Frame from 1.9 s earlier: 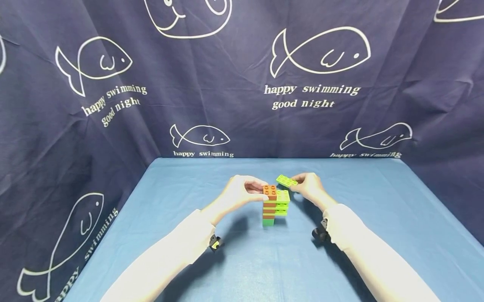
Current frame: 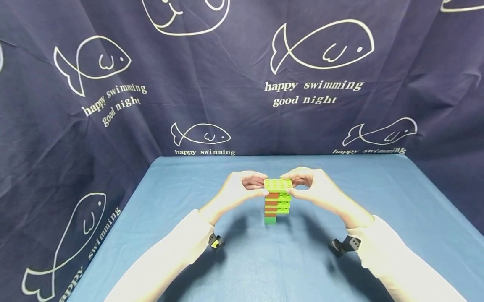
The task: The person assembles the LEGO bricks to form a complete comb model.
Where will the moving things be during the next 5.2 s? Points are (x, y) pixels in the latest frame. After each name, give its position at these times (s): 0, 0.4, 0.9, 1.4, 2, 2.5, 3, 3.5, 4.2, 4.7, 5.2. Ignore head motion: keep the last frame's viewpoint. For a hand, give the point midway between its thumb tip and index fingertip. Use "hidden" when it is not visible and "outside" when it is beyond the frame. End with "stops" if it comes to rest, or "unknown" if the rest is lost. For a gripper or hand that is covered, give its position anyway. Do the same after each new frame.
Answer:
lime green flat LEGO plate: (278, 185) (277, 186) (277, 185) (278, 185) (278, 186) (278, 186) (279, 186) (279, 187) (278, 183) (277, 171) (274, 166)
orange and green LEGO comb assembly: (274, 206) (273, 205) (274, 206) (274, 205) (274, 205) (274, 206) (274, 206) (275, 206) (274, 204) (274, 195) (271, 191)
left hand: (273, 186) (272, 187) (273, 188) (274, 187) (274, 188) (274, 189) (274, 188) (272, 195) (271, 194) (269, 182) (268, 178)
right hand: (289, 186) (288, 187) (287, 187) (288, 187) (288, 188) (288, 189) (291, 187) (294, 190) (292, 191) (293, 179) (288, 175)

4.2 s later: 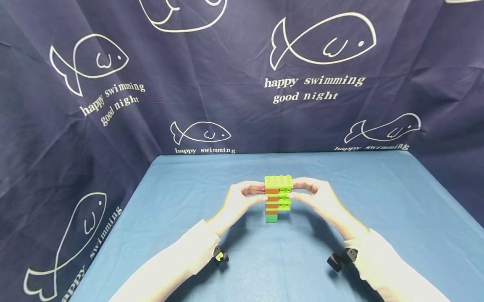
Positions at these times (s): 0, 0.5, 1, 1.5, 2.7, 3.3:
lime green flat LEGO plate: (278, 181) (277, 169) (274, 164) (275, 165) (273, 170) (272, 172)
orange and green LEGO comb assembly: (275, 202) (274, 194) stops
left hand: (271, 193) (270, 181) (268, 176) (269, 179) (269, 183) (269, 185)
right hand: (293, 189) (293, 178) (289, 173) (291, 176) (286, 186) (286, 186)

